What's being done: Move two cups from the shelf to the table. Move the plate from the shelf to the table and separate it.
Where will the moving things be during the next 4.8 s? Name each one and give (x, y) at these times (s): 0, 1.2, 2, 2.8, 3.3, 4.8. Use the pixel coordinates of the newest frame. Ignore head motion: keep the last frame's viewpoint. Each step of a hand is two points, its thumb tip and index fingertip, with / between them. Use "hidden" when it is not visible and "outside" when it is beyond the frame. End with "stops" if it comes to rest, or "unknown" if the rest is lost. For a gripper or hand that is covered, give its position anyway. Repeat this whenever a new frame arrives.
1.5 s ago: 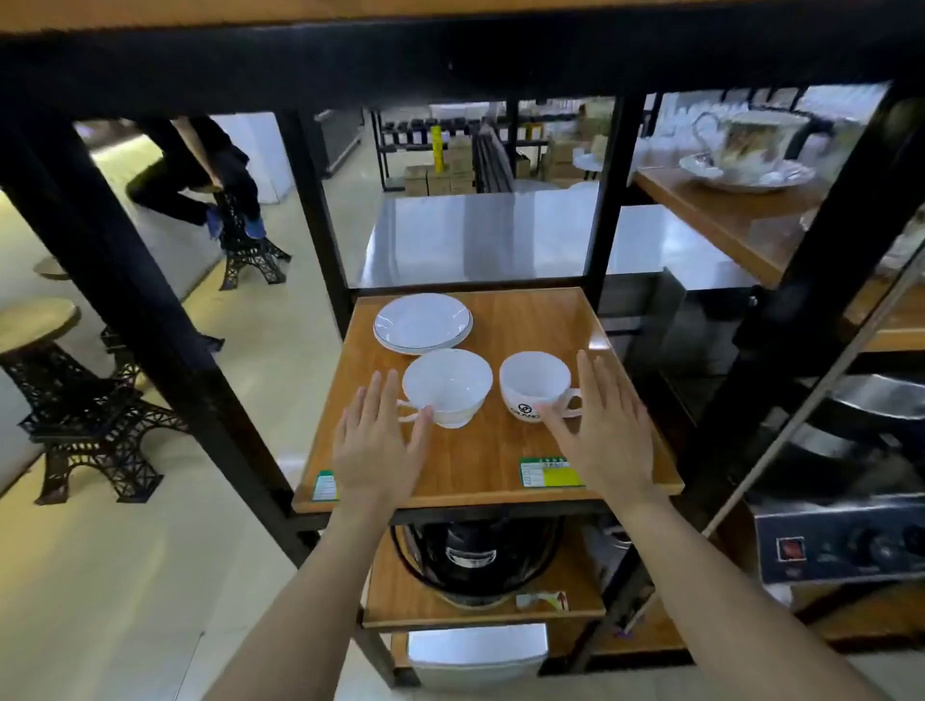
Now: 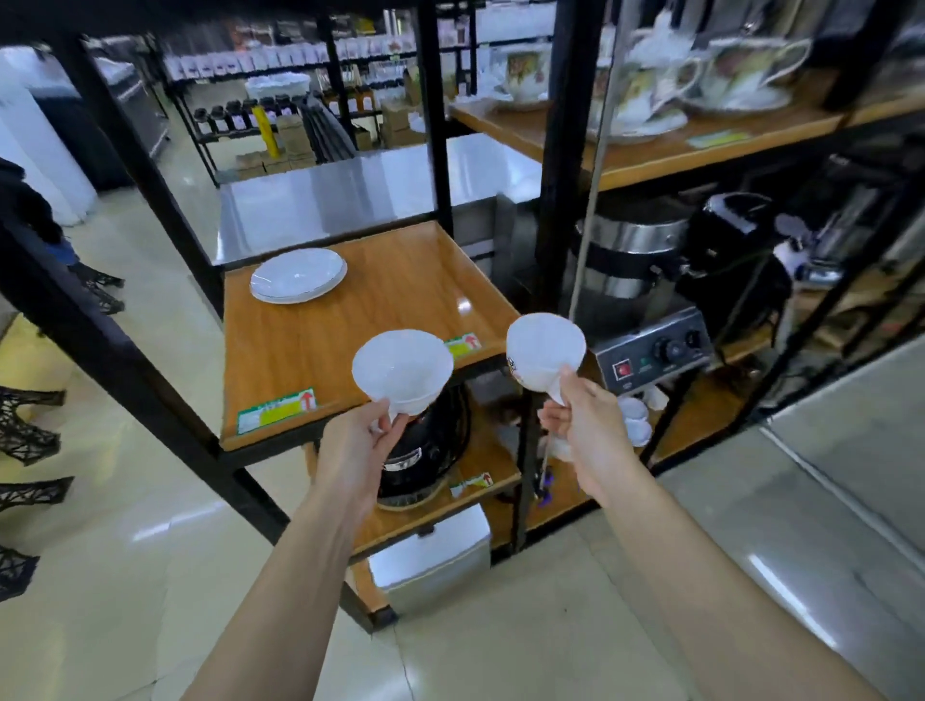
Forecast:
wide plain white cup: (402, 371) outside outside outside outside outside
left hand: (390, 402)/(386, 413) outside outside outside outside (422, 440)/(367, 416)

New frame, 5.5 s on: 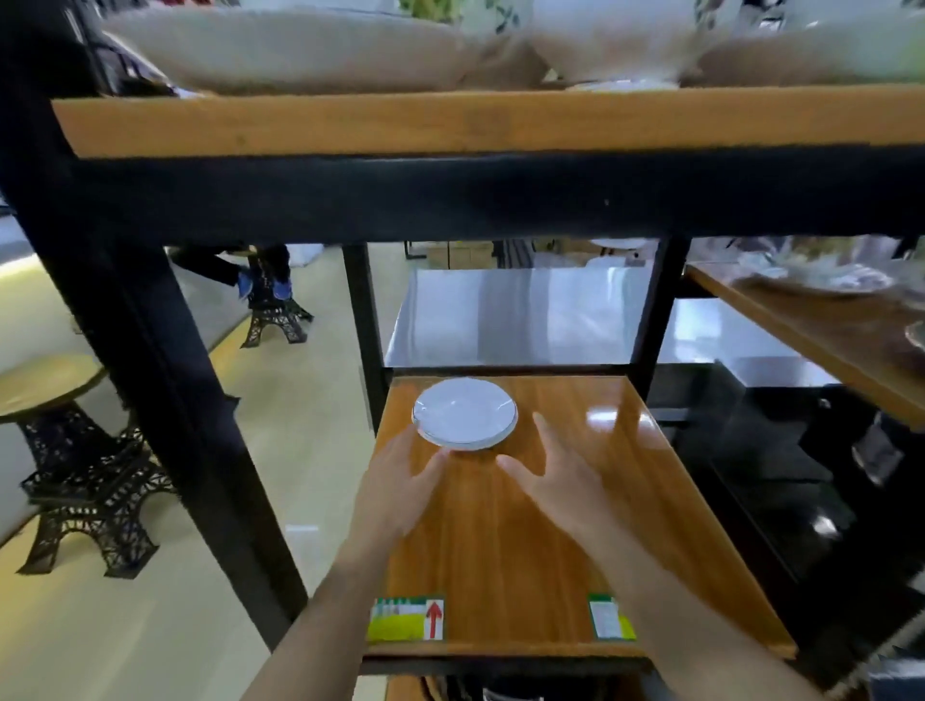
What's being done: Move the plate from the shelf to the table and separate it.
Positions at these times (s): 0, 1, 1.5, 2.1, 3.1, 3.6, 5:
white saucer with dark rim: (464, 411) (480, 433) (557, 586) outside hidden hidden hidden
plain white plate: (465, 419) (480, 442) (557, 597) outside hidden hidden hidden
left hand: (449, 441)/(420, 414) (458, 417)/(433, 423) (528, 577)/(493, 562) outside unknown
right hand: (498, 452)/(538, 407) (497, 452)/(526, 419) (583, 591)/(614, 542) outside unknown

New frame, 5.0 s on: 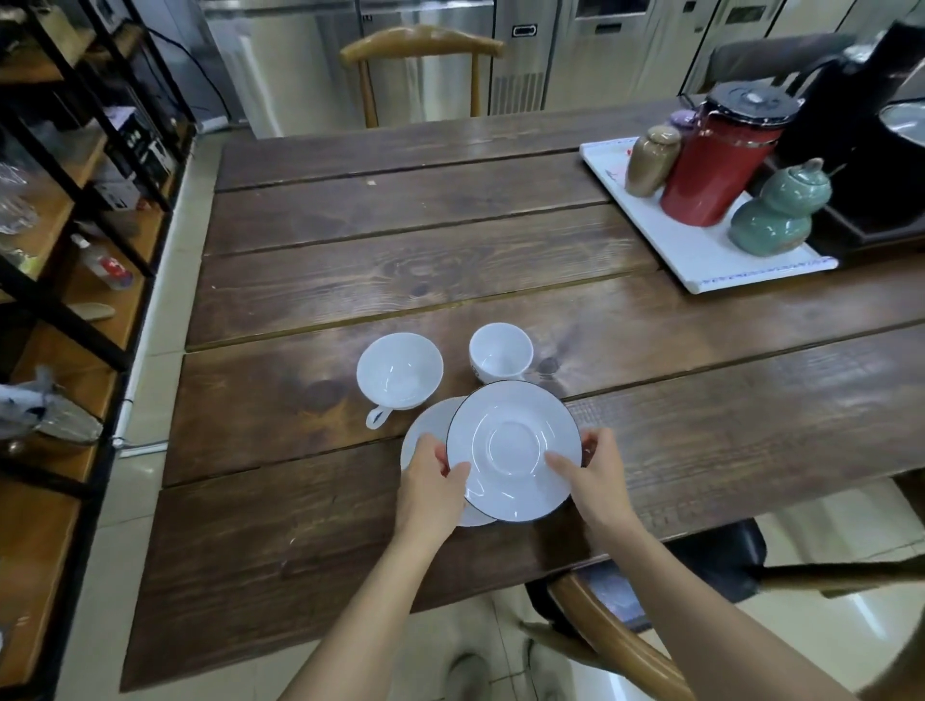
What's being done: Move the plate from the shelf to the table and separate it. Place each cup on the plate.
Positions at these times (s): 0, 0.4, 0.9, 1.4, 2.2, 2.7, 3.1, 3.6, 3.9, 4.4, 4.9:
small white cup with black logo: (500, 353) (500, 353) (500, 353) (500, 353) (508, 351) (614, 369) (619, 398) stops
white saucer with dark rim: (515, 449) (613, 419) stops
left hand: (460, 460)/(450, 463) (561, 431)/(557, 429) (569, 427)/(558, 418) (496, 382)/(460, 346) (524, 379)/(498, 332) (622, 404)/(592, 352) (636, 435)/(608, 377) (589, 407)/(547, 351) (487, 390)/(446, 341) (394, 402)/(353, 349) (406, 403)/(373, 355)
right hand: (546, 454)/(571, 443) (642, 417)/(661, 408) (640, 410)/(659, 405) (590, 354)/(595, 325) (515, 376)/(510, 335) (625, 389)/(611, 347) (638, 424)/(624, 366) (633, 379)/(623, 327) (518, 377)/(514, 318) (416, 408)/(402, 345) (422, 408)/(402, 334)

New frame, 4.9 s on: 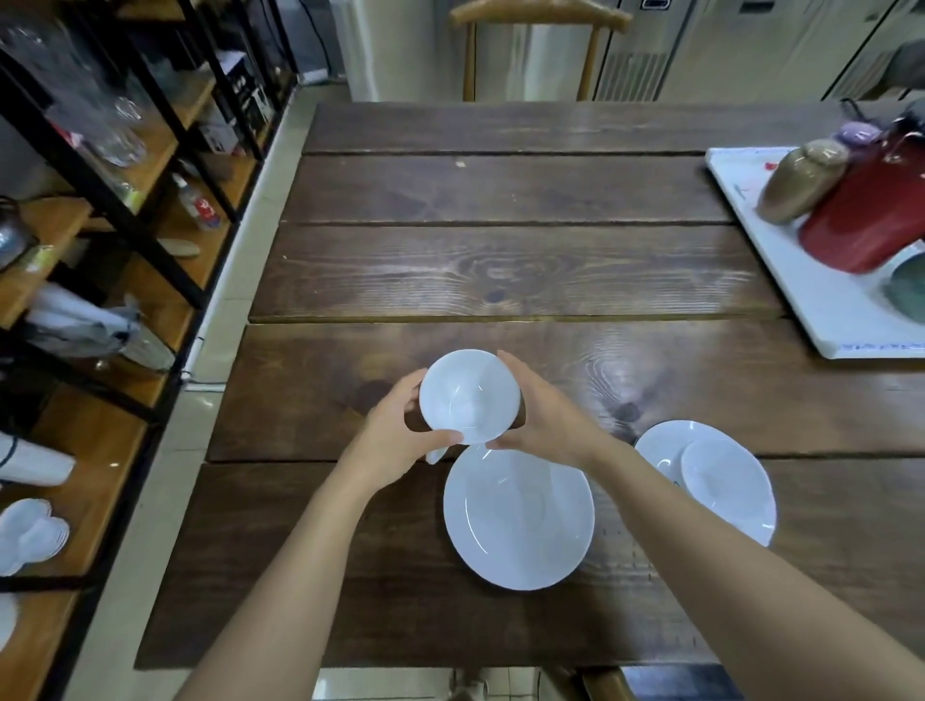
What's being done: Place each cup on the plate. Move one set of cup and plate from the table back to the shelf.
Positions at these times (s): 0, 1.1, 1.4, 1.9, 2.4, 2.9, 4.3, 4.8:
wide plain white cup: (470, 397) (529, 511) (526, 505) (517, 491) (510, 512) outside hidden hidden
plain white plate: (519, 512) (519, 512) (519, 512) (521, 520) (518, 542) outside hidden hidden
left hand: (463, 432)/(435, 368) (523, 548)/(487, 471) (518, 524)/(482, 470) (475, 469)/(441, 483) (477, 515)/(463, 505) outside/(236, 624) unknown
right hand: (480, 442)/(473, 356) (543, 558)/(537, 472) (556, 538)/(531, 479) (568, 460)/(565, 472) (559, 462)/(561, 473) (345, 594)/(366, 585) unknown

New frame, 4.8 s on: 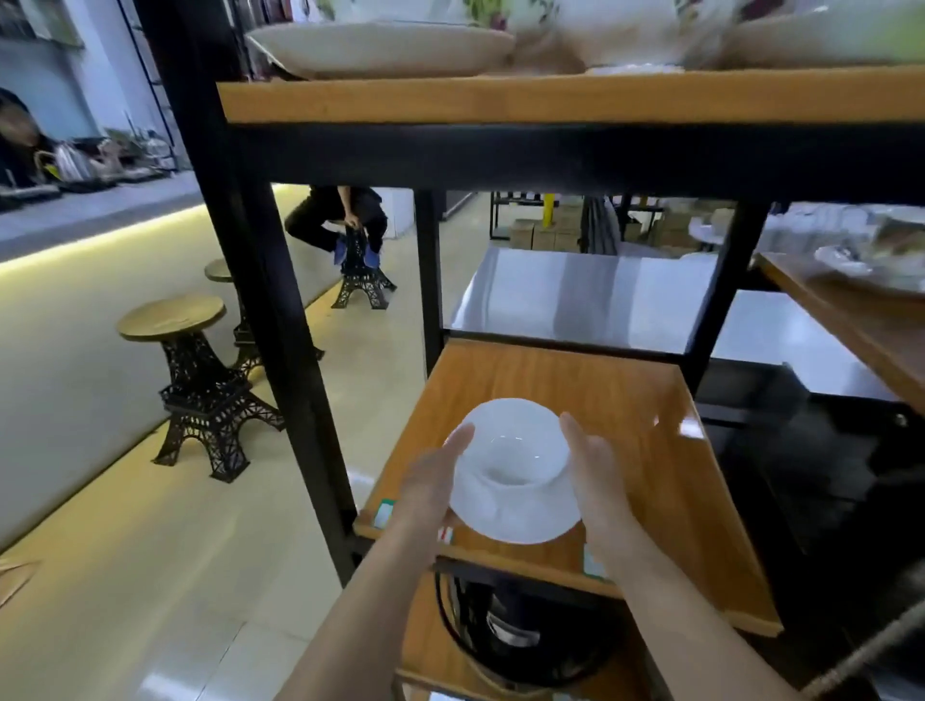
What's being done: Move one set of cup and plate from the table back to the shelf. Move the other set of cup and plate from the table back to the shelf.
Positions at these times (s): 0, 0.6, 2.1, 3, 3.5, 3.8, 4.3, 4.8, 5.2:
wide plain white cup: (515, 447) (472, 394) stops
plain white plate: (516, 481) (473, 418) stops
left hand: (469, 418)/(474, 443) (418, 362)/(436, 389) (608, 560)/(565, 481) unknown
right hand: (562, 414)/(542, 443) (511, 374)/(504, 396) (629, 591)/(700, 512) unknown

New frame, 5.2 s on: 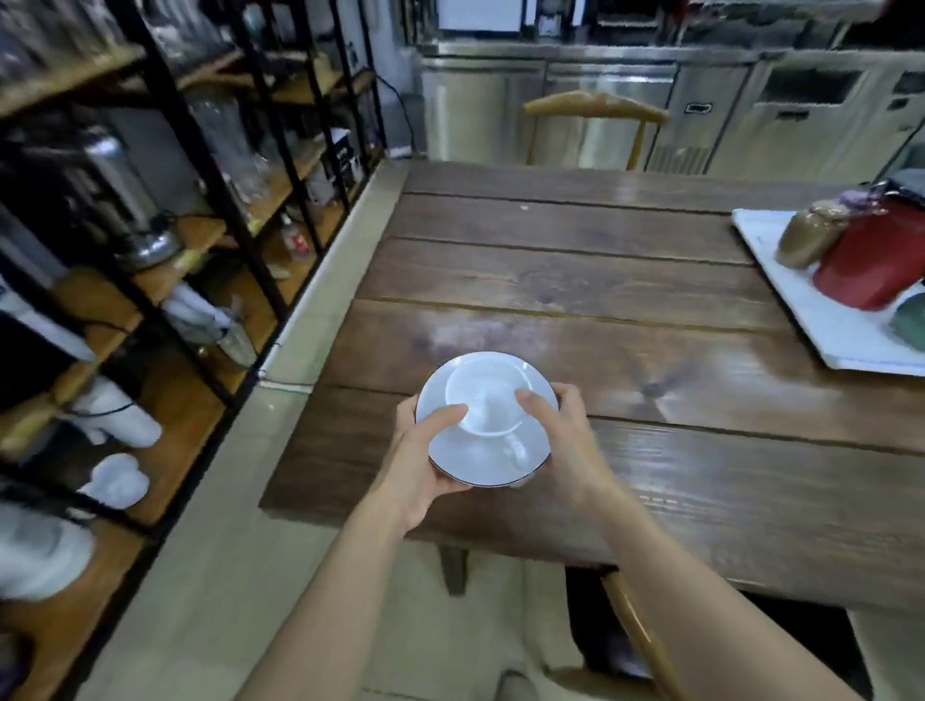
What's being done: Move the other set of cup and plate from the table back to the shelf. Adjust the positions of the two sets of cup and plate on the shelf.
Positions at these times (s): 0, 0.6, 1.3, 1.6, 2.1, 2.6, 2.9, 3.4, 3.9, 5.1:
small white cup with black logo: (487, 397) outside hidden hidden hidden hidden outside outside hidden hidden
white saucer with dark rim: (487, 421) outside hidden hidden hidden outside outside outside outside hidden
left hand: (472, 411)/(454, 391) outside unknown
right hand: (517, 390)/(531, 388) outside unknown

